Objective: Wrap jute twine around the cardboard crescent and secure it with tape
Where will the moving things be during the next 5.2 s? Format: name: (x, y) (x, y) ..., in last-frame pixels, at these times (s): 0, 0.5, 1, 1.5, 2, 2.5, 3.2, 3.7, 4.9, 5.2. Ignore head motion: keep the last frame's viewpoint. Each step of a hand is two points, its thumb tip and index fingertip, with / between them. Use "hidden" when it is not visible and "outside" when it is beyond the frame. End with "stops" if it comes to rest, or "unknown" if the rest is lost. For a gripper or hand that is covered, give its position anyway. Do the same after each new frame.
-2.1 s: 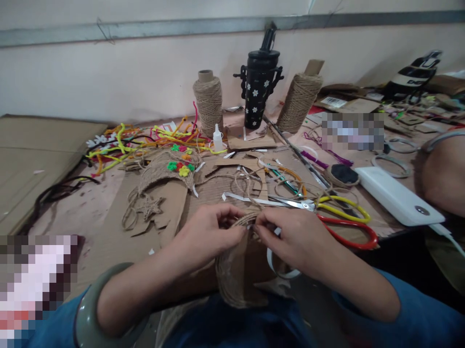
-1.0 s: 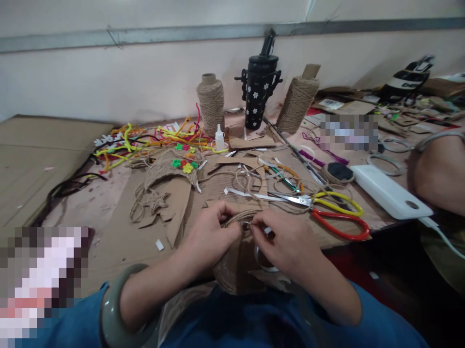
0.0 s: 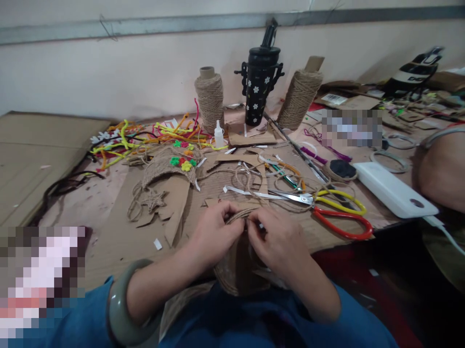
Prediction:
twine-covered cardboard crescent: (235, 253) (237, 255) (231, 263) (247, 237) (236, 235) (235, 235) (246, 201) (246, 190) (260, 189) (261, 188)
white tape roll: (269, 265) (271, 266) (268, 249) (277, 228) (303, 233) (290, 243) (296, 227) (333, 254) (262, 263) (261, 258)
left hand: (243, 220)/(246, 221) (243, 223)/(241, 220) (250, 230)/(246, 227) (249, 236)/(248, 230) (242, 222)/(239, 221) (249, 218)/(245, 212) (249, 242)/(252, 223) (236, 224)/(236, 224) (236, 232)/(233, 220) (238, 234)/(235, 231)
right hand: (253, 219)/(251, 228) (266, 221)/(264, 227) (259, 219)/(266, 219) (275, 193)/(285, 195) (293, 204)/(305, 203) (278, 214)/(284, 214) (298, 199)/(312, 198) (332, 219)/(334, 221) (242, 219)/(244, 224) (244, 213)/(245, 217)

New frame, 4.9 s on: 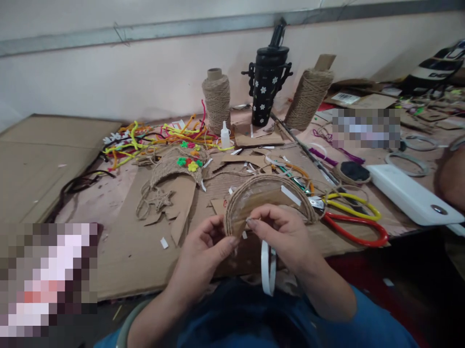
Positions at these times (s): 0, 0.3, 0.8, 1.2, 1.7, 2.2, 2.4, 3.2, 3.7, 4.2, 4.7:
twine-covered cardboard crescent: (266, 191) (268, 190) (265, 189) (255, 190) (252, 185) (253, 194) (248, 193) (249, 184) (240, 197) (227, 212) (223, 220)
white tape roll: (268, 267) (267, 262) (266, 262) (275, 278) (261, 273) (260, 274) (262, 276) (278, 284) (283, 267) (288, 250) (281, 246)
left hand: (241, 235)/(238, 222) (243, 236)/(240, 233) (243, 233)/(244, 229) (230, 226)/(231, 230) (232, 227)/(233, 226) (230, 230)/(229, 229) (227, 226)/(227, 225) (227, 226)/(225, 227) (230, 236)/(233, 228) (227, 239)/(237, 224) (227, 242)/(236, 230)
right hand: (248, 221)/(249, 226) (250, 215)/(251, 219) (247, 215)/(250, 219) (252, 227)/(247, 232) (241, 234)/(237, 235) (238, 237)/(237, 234) (242, 242)/(235, 232) (258, 243)/(254, 253) (250, 231)/(263, 243) (241, 231)/(247, 237) (240, 223)/(245, 228)

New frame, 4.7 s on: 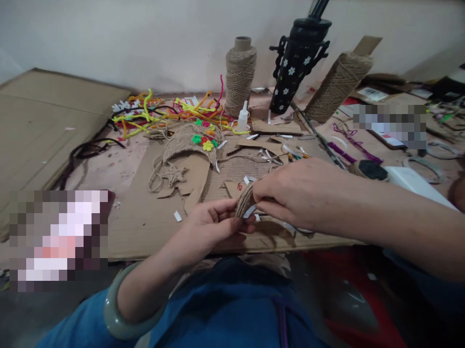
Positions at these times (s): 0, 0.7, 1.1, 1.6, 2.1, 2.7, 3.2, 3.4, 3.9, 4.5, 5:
twine-covered cardboard crescent: (246, 199) (245, 203) (243, 203) (243, 194) (244, 196) (244, 186) (246, 188) (243, 193) (240, 200) (243, 193) (241, 185)
left hand: (250, 220)/(257, 210) (256, 222)/(258, 216) (258, 222)/(254, 214) (255, 219)/(254, 214) (254, 213)/(252, 214) (250, 213)/(254, 211) (250, 216)/(255, 212) (253, 215)/(255, 211) (260, 208)/(254, 209) (256, 206)/(251, 209) (249, 202)/(246, 208)
right hand: (260, 205)/(266, 210) (260, 201)/(264, 207) (259, 202)/(265, 207) (256, 201)/(260, 205) (257, 202)/(260, 206) (254, 208)/(255, 208) (257, 204)/(255, 203) (256, 204)/(257, 204) (255, 202)/(260, 205) (255, 192)/(260, 200) (251, 190)/(256, 195)

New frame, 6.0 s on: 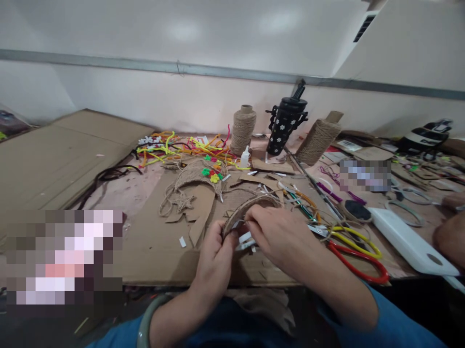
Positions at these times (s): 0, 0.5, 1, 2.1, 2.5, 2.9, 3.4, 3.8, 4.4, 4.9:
twine-covered cardboard crescent: (247, 206) (245, 206) (247, 204) (252, 219) (254, 213) (252, 212) (250, 216) (251, 215) (252, 219) (253, 213)
white tape roll: (247, 242) (252, 242) (254, 241) (255, 253) (255, 257) (256, 251) (260, 250) (261, 254) (260, 258) (255, 255)
left hand: (235, 228)/(239, 228) (237, 229)/(241, 230) (237, 227)/(240, 224) (253, 233)/(254, 222) (246, 231)/(247, 216) (244, 230)/(249, 216) (244, 230)/(248, 219) (244, 233)/(246, 222) (249, 234)/(246, 233) (250, 228)/(252, 233)
right hand: (252, 219)/(251, 226) (249, 215)/(250, 221) (249, 217)/(247, 220) (252, 234)/(254, 240) (249, 231)/(252, 239) (249, 228)/(252, 232) (253, 227)/(254, 233) (256, 224)/(256, 231) (255, 230)/(255, 237) (255, 225)/(255, 233)

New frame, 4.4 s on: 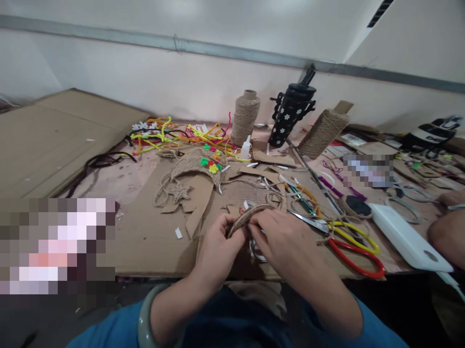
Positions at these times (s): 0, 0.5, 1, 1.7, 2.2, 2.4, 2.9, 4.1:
twine-covered cardboard crescent: (251, 212) (253, 206) (252, 210) (247, 215) (250, 219) (253, 220) (257, 216) (262, 225)
white tape roll: (257, 251) (252, 248) (312, 238) (311, 177) stops
left hand: (248, 228)/(245, 226) (249, 221)/(250, 226) (240, 219)/(237, 219) (232, 219)/(223, 221) (239, 219)/(227, 219) (240, 220)/(229, 219) (244, 218)/(236, 215) (248, 228)/(242, 233)
right hand: (253, 223)/(254, 230) (254, 218)/(254, 226) (316, 211)/(317, 214) (317, 161)/(316, 161) (334, 154)/(332, 153) (340, 159)/(337, 151) (284, 233)/(270, 218) (276, 226)/(271, 231)

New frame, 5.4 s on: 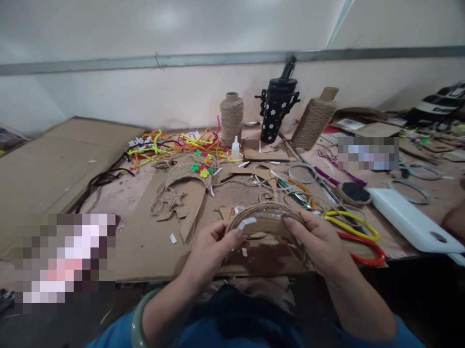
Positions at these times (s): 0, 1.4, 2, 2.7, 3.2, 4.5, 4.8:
twine-covered cardboard crescent: (266, 220) (278, 205) (295, 202) (266, 200) (260, 197) (269, 200) (269, 204)
left hand: (242, 229)/(244, 236) (254, 225)/(254, 234) (267, 224)/(262, 221) (237, 230)/(235, 238) (234, 228)/(232, 235) (241, 236)/(237, 237) (238, 234)/(235, 241)
right hand: (281, 218)/(273, 218) (302, 204)/(293, 205) (322, 202)/(313, 201) (296, 213)/(298, 194) (238, 223)/(233, 228) (238, 229)/(243, 240) (238, 231)/(245, 243)

